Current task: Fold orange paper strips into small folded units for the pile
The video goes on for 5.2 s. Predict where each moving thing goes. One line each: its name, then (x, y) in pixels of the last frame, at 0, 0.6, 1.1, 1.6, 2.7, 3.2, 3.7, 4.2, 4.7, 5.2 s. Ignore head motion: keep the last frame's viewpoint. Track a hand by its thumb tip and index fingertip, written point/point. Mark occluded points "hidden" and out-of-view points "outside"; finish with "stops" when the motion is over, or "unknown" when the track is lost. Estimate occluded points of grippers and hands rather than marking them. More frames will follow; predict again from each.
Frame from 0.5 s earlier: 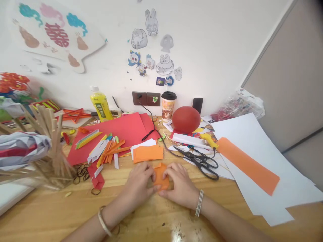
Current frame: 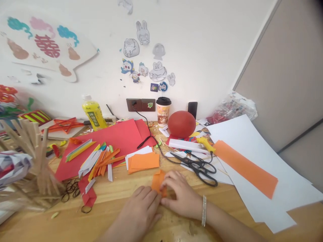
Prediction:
orange paper strip: (159, 183) (157, 183) (157, 182) (157, 179) (157, 179) (155, 178) (154, 195) (156, 185) stops
left hand: (161, 208)/(162, 204) (149, 195)/(152, 196) (146, 188)/(148, 192) (148, 181)/(147, 187) (143, 194)/(152, 184) (141, 191)/(146, 184) (150, 210)/(156, 179) (148, 192)/(148, 193) (147, 190)/(152, 189) (146, 186)/(148, 189)
right hand: (163, 197)/(162, 191) (171, 182)/(161, 179) (165, 186)/(166, 186) (166, 178)/(168, 183) (166, 179)/(169, 179) (170, 181)/(165, 177) (164, 189)/(155, 180) (166, 187)/(163, 185) (166, 187)/(167, 192) (163, 187)/(164, 189)

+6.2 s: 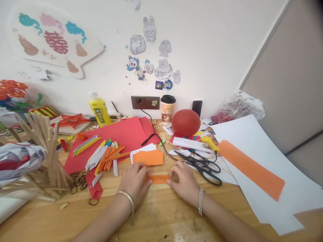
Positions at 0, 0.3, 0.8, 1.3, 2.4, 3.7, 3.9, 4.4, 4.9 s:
orange paper strip: (159, 179) (160, 180) (159, 179) (161, 178) (159, 177) (137, 158) (125, 158) (91, 159) (91, 159)
orange paper strip: (149, 157) (149, 157) (149, 157) (149, 157) (149, 157) (149, 157) (149, 157) (146, 163) (146, 160)
left hand: (147, 178)/(147, 177) (150, 179)/(158, 179) (153, 180)/(155, 186) (150, 174)/(148, 177) (154, 202)/(156, 176) (130, 167)/(130, 172) (110, 156)/(107, 160) (137, 168)/(143, 169) (141, 168)/(142, 171)
right hand: (170, 180)/(171, 178) (169, 180)/(161, 181) (167, 179)/(166, 183) (169, 173)/(174, 176) (167, 184)/(162, 175) (178, 175)/(174, 177) (177, 176)/(173, 179) (175, 178)/(172, 182) (174, 178)/(173, 182)

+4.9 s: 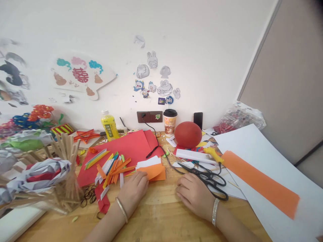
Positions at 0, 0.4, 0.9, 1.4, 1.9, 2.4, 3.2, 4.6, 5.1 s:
orange paper strip: (151, 171) (150, 171) (164, 202) (162, 201) (162, 200) (162, 200) (166, 200) (165, 207) (164, 199)
left hand: (146, 180)/(148, 183) (145, 182)/(150, 171) (170, 220)/(172, 219) (169, 224)/(171, 221) (173, 232)/(174, 221) (174, 238)/(175, 212) (173, 241)/(175, 215) (161, 206)/(160, 214) (161, 208)/(165, 213)
right hand: (178, 191)/(177, 195) (178, 190)/(177, 194) (171, 211)/(170, 207) (174, 205)/(173, 211) (175, 197)/(173, 204) (173, 195)/(172, 197) (175, 197)/(175, 194) (175, 204)/(165, 213) (173, 210)/(171, 217)

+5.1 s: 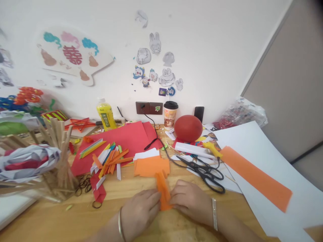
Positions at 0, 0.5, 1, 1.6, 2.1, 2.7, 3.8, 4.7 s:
orange paper strip: (163, 191) (164, 187) (164, 185) (163, 182) (164, 185) (164, 182) (163, 192) (167, 196)
left hand: (159, 200)/(162, 204) (164, 195)/(164, 202) (162, 193)/(162, 197) (162, 191)/(159, 193) (162, 191)/(158, 192) (151, 181)/(157, 181) (160, 195)/(159, 201) (165, 204)/(164, 208)
right hand: (170, 201)/(168, 207) (168, 200)/(172, 199) (167, 195)/(171, 194) (167, 201)/(169, 192) (175, 188)/(170, 188) (175, 196)/(171, 185) (175, 193)/(168, 196) (169, 209)/(172, 208)

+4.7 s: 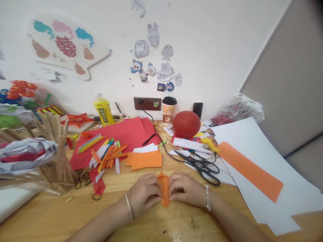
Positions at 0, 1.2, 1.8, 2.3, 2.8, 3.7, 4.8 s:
orange paper strip: (164, 189) (164, 186) (165, 187) (164, 188) (163, 183) stops
left hand: (162, 196)/(162, 200) (163, 190)/(159, 194) (162, 191)/(159, 194) (154, 180)/(159, 178) (156, 184)/(157, 188) (153, 182)/(153, 184) (148, 186)/(156, 185)
right hand: (167, 200)/(169, 199) (165, 205)/(169, 192) (174, 188)/(170, 185) (173, 202)/(169, 185) (171, 193)/(173, 187) (169, 182)/(173, 185) (176, 187)/(169, 183)

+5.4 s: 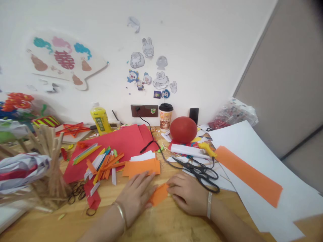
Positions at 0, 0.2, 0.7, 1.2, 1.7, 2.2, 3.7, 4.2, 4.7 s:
orange paper strip: (159, 194) (161, 191) (160, 193) (161, 190) (159, 189) (160, 190) (163, 189) (162, 191) (105, 164)
left hand: (153, 198)/(157, 186) (148, 192)/(154, 190) (154, 196)/(154, 197) (150, 190)/(151, 193) (154, 193)/(161, 193) (152, 199)/(157, 198) (147, 234)/(156, 195) (150, 193)/(157, 192) (126, 172)/(130, 162)
right hand: (174, 194)/(168, 195) (172, 196)/(169, 196) (166, 195)/(170, 196) (167, 190)/(171, 192) (167, 189)/(171, 189) (167, 190)/(166, 192) (174, 186)/(174, 184) (171, 187)/(171, 185) (173, 184)/(171, 185)

